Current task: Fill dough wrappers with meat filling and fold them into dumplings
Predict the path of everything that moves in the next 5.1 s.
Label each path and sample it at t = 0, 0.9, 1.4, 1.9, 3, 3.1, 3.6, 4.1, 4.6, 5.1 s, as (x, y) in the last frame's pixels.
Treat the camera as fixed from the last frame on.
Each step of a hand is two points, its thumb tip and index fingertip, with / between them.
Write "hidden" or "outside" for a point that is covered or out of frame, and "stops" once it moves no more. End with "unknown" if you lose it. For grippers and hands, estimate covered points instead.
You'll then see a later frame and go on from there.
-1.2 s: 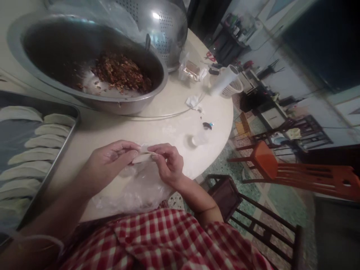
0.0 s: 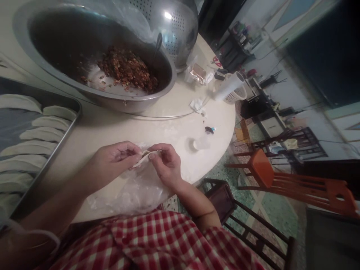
left hand: (140, 157)/(139, 156) (142, 155)/(140, 157) (138, 158)/(137, 156) (140, 157)/(140, 161) (143, 154)/(145, 147) (144, 156)/(146, 150) (143, 155)/(143, 154) (138, 155)/(142, 156) (143, 154)/(149, 149) (147, 154)/(146, 145)
right hand: (149, 156)/(150, 151) (146, 162)/(148, 156) (156, 158)/(156, 158) (151, 160)/(150, 159) (152, 159)/(151, 158) (153, 159)/(151, 158) (152, 159)/(148, 156) (153, 157)/(148, 154) (147, 158)/(147, 150) (157, 164)/(156, 150)

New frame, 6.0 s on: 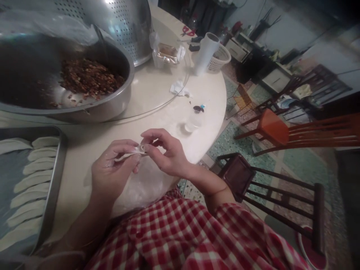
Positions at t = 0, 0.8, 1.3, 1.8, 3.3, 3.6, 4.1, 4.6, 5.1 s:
folded dumpling: (133, 154) (128, 151) (128, 152) (128, 153) (136, 154) (135, 154) (131, 152) (130, 152) (145, 168)
left hand: (138, 154)/(134, 154) (133, 152)/(131, 145) (134, 152)/(132, 150) (135, 153)/(131, 147) (143, 156)/(139, 153) (142, 155)/(136, 152) (139, 152)/(138, 148) (136, 150)/(137, 148) (145, 168)/(152, 167)
right hand: (141, 147)/(139, 139) (140, 150)/(135, 145) (143, 147)/(136, 141) (140, 150)/(135, 147) (147, 147)/(141, 146) (146, 147)/(140, 148) (152, 150)/(142, 147) (141, 159)/(135, 156) (145, 136)/(119, 139)

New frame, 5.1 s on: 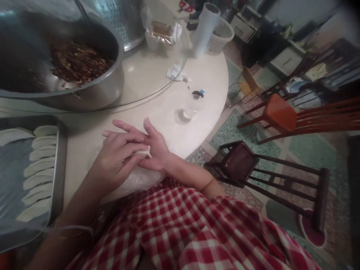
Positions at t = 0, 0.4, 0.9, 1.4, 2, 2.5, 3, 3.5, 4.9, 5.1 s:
folded dumpling: (142, 152) (143, 163) (147, 169) (145, 166) (147, 168) (146, 166) (144, 166) (144, 166) (142, 168) (142, 171)
left hand: (141, 152)/(148, 150) (142, 161)/(144, 163) (149, 174)/(155, 172) (140, 166)/(144, 166) (141, 166)/(151, 167) (140, 165)/(143, 167) (132, 167)/(138, 168) (134, 166)/(138, 165) (126, 169)/(125, 171) (127, 174)/(125, 171)
right hand: (141, 121)/(112, 123) (143, 131)/(118, 131) (149, 134)/(125, 136) (150, 134)/(129, 130) (150, 136)/(126, 135) (153, 136)/(136, 130) (157, 137)/(138, 128) (156, 138)/(138, 129) (163, 139)/(142, 129) (165, 145)/(142, 131)

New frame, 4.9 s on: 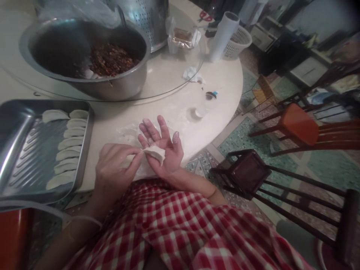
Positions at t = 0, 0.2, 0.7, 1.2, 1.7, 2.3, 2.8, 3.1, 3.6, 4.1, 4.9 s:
right hand: (176, 129)/(158, 118) (178, 134)/(158, 120) (177, 135)/(152, 126) (169, 134)/(148, 122) (165, 135)/(145, 122) (161, 131)/(146, 122) (166, 131)/(152, 120) (172, 132)/(152, 121) (178, 133)/(158, 121) (173, 132)/(152, 121) (167, 130)/(147, 122)

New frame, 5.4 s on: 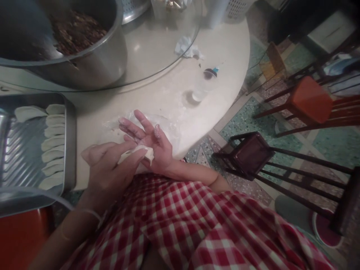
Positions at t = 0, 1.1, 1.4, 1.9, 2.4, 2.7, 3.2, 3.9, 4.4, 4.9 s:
folded dumpling: (143, 154) (146, 150) (147, 153) (144, 153) outside (16, 133) (36, 128) (36, 128) (23, 127) (23, 127)
clear plastic wrapper bag: (119, 131) (119, 131) (119, 131) (119, 131) (119, 131) (119, 131) (119, 131) (119, 131) (119, 131) (134, 141)
left hand: (138, 156)/(143, 153) (148, 156)/(151, 158) (148, 158)/(151, 164) (136, 153)/(138, 152) outside outside/(7, 132) (21, 123)/(29, 125) (12, 131)/(19, 131) outside (118, 143)/(121, 135)
right hand: (154, 122)/(133, 113) (155, 120)/(133, 113) (153, 119)/(132, 112) (152, 119)/(128, 112) (148, 116)/(122, 108) (148, 113)/(125, 106) (148, 112)/(127, 107) (156, 119)/(134, 112) (147, 138)/(133, 132) (139, 147)/(133, 145)

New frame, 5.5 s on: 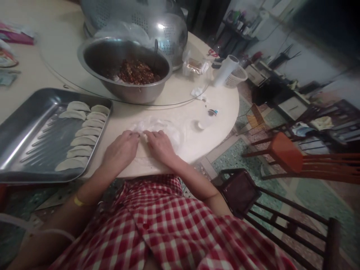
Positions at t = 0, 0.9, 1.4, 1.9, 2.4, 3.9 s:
round dough wrapper: (144, 144) (154, 140) (178, 133) (177, 132) (154, 125) (146, 116)
clear plastic wrapper bag: (153, 135) (148, 136) (165, 119) (160, 113) stops
left hand: (137, 140)/(140, 137) (140, 136)/(140, 129) (158, 114)/(154, 108) (147, 113)/(148, 113) (135, 111)/(158, 108) (131, 103)/(149, 100)
right hand: (150, 141)/(144, 133) (159, 134)/(154, 124) (180, 134)/(181, 122) (174, 126)/(173, 113) (163, 115)/(159, 101) (165, 67)/(162, 64)

